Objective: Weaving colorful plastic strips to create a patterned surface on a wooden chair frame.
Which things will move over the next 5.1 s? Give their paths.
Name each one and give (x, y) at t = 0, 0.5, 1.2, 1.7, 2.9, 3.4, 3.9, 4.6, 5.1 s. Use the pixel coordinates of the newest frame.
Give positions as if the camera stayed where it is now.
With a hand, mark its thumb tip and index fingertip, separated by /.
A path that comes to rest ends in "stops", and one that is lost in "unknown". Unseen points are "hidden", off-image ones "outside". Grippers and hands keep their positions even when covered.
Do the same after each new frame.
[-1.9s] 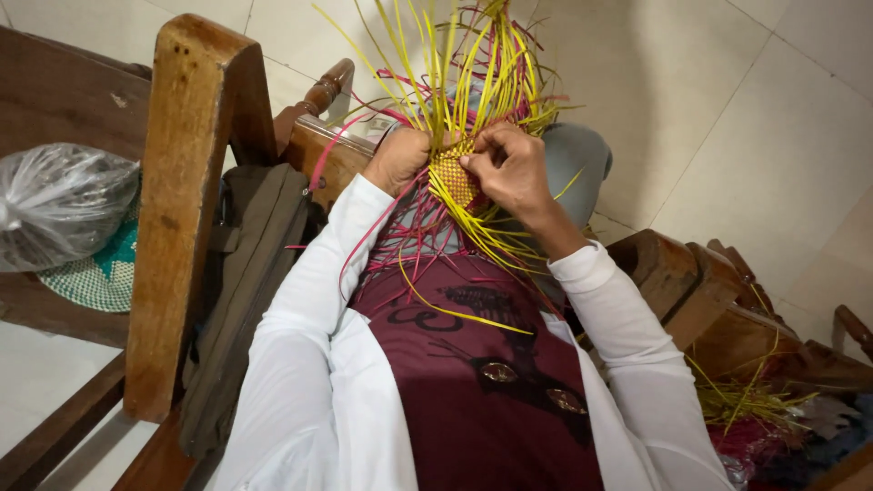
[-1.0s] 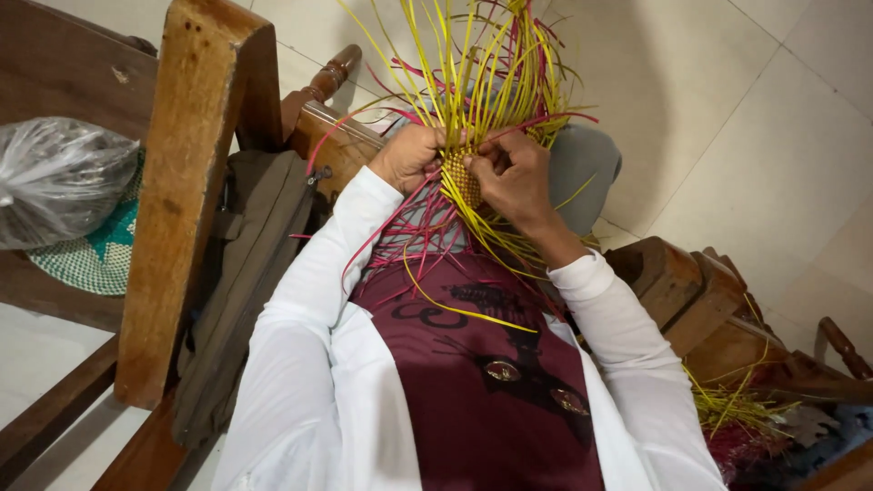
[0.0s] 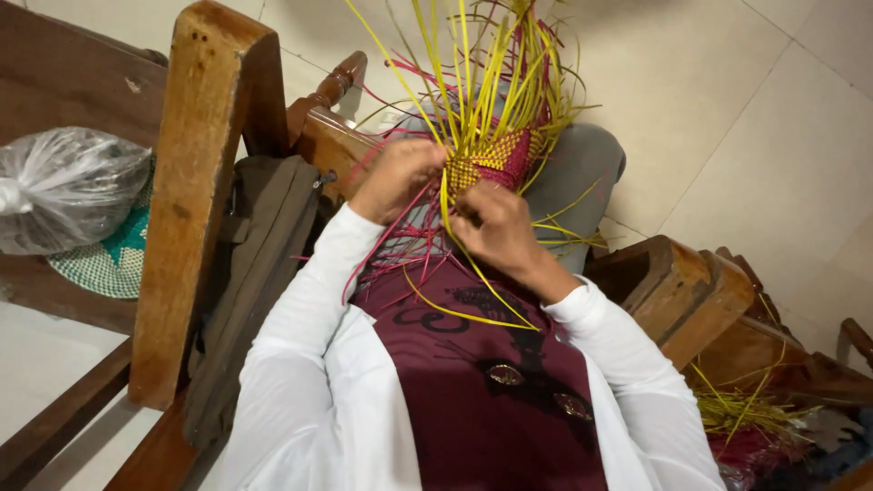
left hand: (449, 151)/(449, 158) (459, 181)/(450, 179) (445, 147)/(447, 171) (446, 143)/(448, 168) (447, 145)/(451, 166) (450, 140)/(454, 161) (449, 161)/(451, 165) (449, 164)/(460, 163) (436, 180)/(442, 174)
right hand: (449, 216)/(458, 208) (496, 164)/(497, 154) (496, 166)/(507, 147) (491, 159)/(500, 151) (470, 154)/(480, 157) (461, 160)/(475, 162) (478, 180)/(491, 173) (472, 171)/(474, 163) (452, 167)/(450, 165)

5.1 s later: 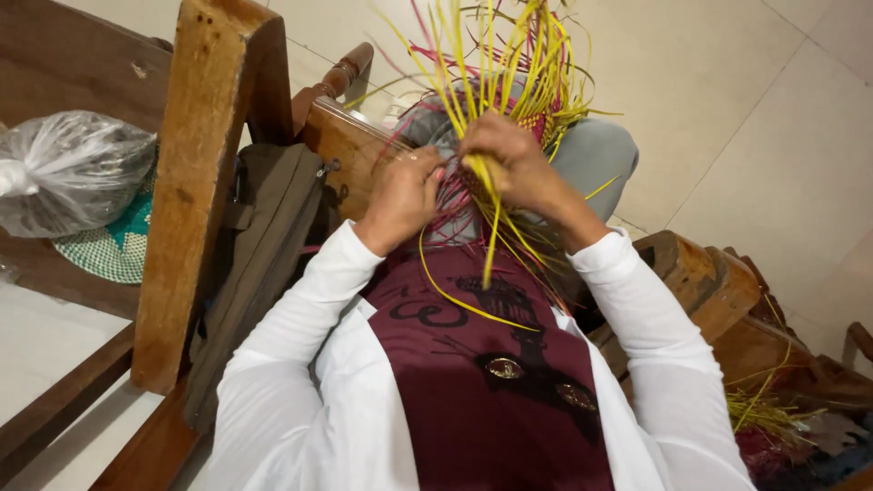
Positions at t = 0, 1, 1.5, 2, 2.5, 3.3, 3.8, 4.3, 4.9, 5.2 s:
left hand: (441, 173)/(447, 167) (462, 169)/(473, 160) (465, 167)/(472, 162) (461, 164)/(467, 165) (478, 158)/(463, 123) (451, 133)/(446, 159) (462, 132)/(463, 153) (462, 133)/(467, 148) (480, 123)/(482, 148) (470, 128)/(471, 149)
right hand: (457, 160)/(454, 157) (467, 165)/(468, 160) (476, 150)/(472, 144) (475, 183)/(484, 177) (511, 164)/(514, 156) (520, 151)/(526, 145) (512, 147)/(521, 144) (508, 140)/(520, 141) (505, 136)/(518, 143) (503, 139)/(518, 156)

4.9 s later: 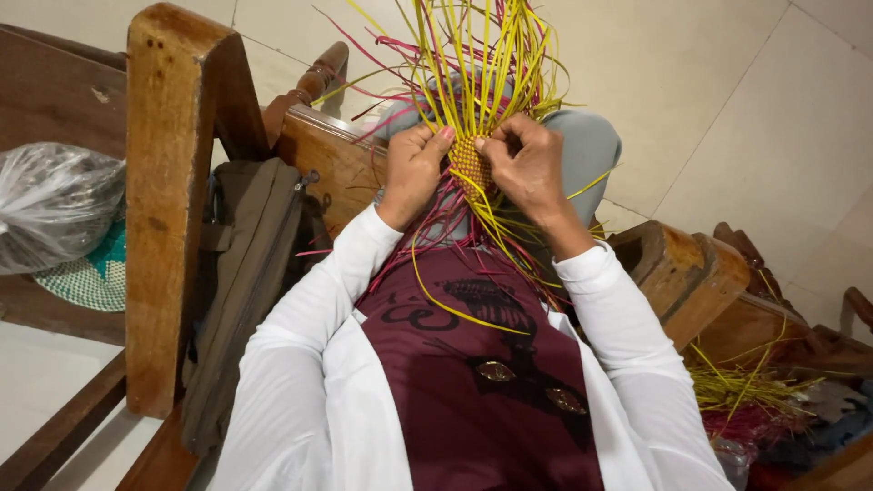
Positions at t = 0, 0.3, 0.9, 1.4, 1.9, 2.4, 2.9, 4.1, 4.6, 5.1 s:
yellow and pink woven piece with loose strips: (477, 142) (474, 140) (474, 141) (473, 142) (477, 144) (483, 143) (484, 142) (494, 141) (496, 140) (483, 138)
left hand: (452, 126)/(456, 152) (444, 130)/(447, 151) (439, 140)/(443, 147) (442, 148)/(443, 133) (449, 154)/(451, 140) (449, 154)/(455, 147) (454, 145)/(466, 147) (459, 145)/(461, 140) (468, 145)/(471, 140) (446, 150)/(453, 147)
right hand: (480, 137)/(493, 144) (478, 140)/(494, 157) (465, 151)/(483, 162) (464, 160)/(469, 156) (458, 171)/(459, 170) (462, 168)/(463, 167) (469, 158)/(463, 148) (471, 183)/(461, 183) (480, 146)/(479, 128) (456, 157)/(458, 154)

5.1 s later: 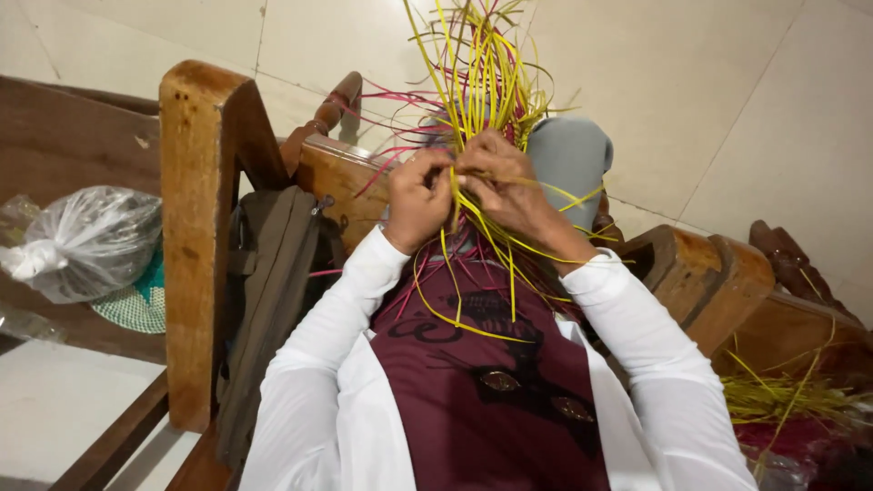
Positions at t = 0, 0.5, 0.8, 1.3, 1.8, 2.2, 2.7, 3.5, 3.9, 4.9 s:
yellow and pink woven piece with loose strips: (482, 155) (474, 155) (479, 155) (483, 163) (478, 164) (473, 157) (465, 175) (464, 169) (468, 169) (476, 173)
left hand: (448, 169)/(454, 165) (440, 160)/(446, 157) (448, 165)/(449, 168) (459, 168)/(464, 167) (460, 181)/(460, 165) (451, 175)/(455, 180) (430, 185)/(432, 186) (437, 179)/(445, 185) (450, 174)/(445, 165) (452, 181)/(445, 179)
right hand: (456, 175)/(457, 172) (458, 194)/(442, 188) (458, 168)/(446, 149) (469, 198)/(457, 199) (469, 177)/(479, 147) (463, 181)/(462, 160) (442, 240)/(437, 241) (449, 188)/(453, 184) (457, 211)/(450, 214) (368, 278)/(356, 277)

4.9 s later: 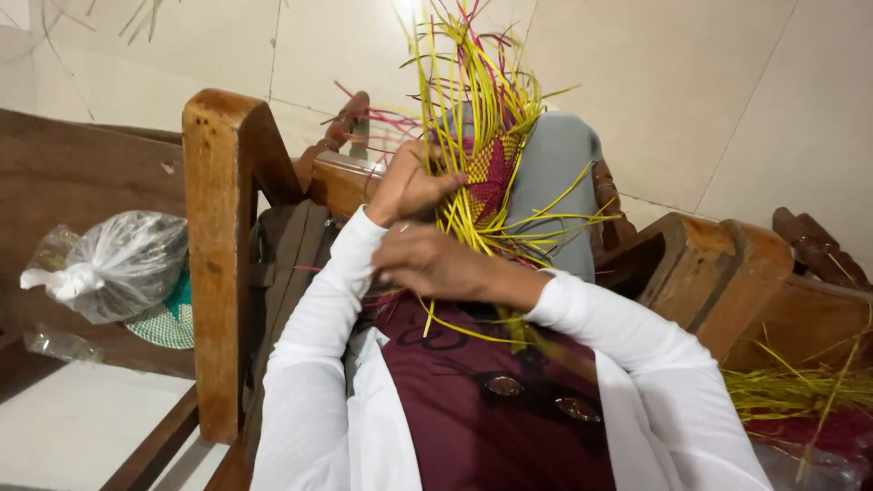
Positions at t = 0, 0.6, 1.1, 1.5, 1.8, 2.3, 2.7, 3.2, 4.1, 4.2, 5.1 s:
left hand: (456, 178)/(450, 177) (459, 180)/(462, 178) (469, 172)/(476, 167) (458, 169)/(464, 174) (464, 171)/(465, 169) (464, 174)/(474, 166) (465, 167)/(470, 161) (464, 162)/(461, 169) (432, 178)/(437, 180) (429, 180)/(437, 182) (439, 184)/(448, 182)
right hand: (380, 273)/(369, 271) (460, 157)/(459, 156) (464, 169)/(466, 159) (474, 178)/(471, 178) (472, 163)/(469, 161) (469, 174)/(470, 163) (472, 166)/(476, 165) (486, 257)/(473, 258) (458, 187)/(440, 173) (460, 172)/(441, 166) (431, 170)/(434, 169)

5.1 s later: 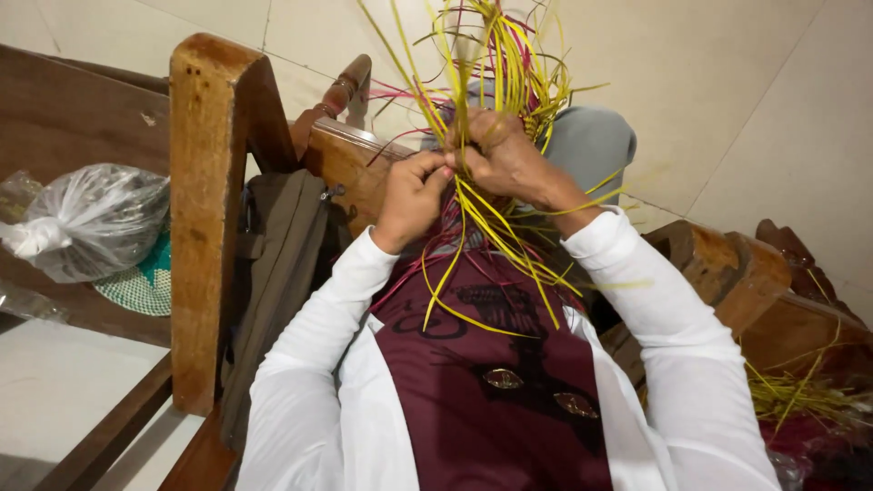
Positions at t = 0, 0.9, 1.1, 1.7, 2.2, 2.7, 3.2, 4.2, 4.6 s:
yellow and pink woven piece with loose strips: (483, 147) (486, 151) (489, 149) (496, 148) (497, 147) (502, 148) (498, 151) (490, 150) (488, 149)
left hand: (450, 168)/(460, 166) (455, 160)/(464, 157) (464, 161)/(470, 156) (467, 165)/(468, 170) (468, 157)/(475, 153) (472, 159)/(478, 160) (476, 162)/(475, 166) (479, 167)/(481, 166) (468, 145)/(473, 154)
right hand: (445, 153)/(449, 152) (467, 142)/(467, 132) (474, 144)/(473, 136) (468, 149)/(464, 151) (482, 159)/(483, 152) (473, 152)/(475, 152) (498, 143)/(492, 149) (470, 130)/(475, 133) (475, 174)/(484, 177)

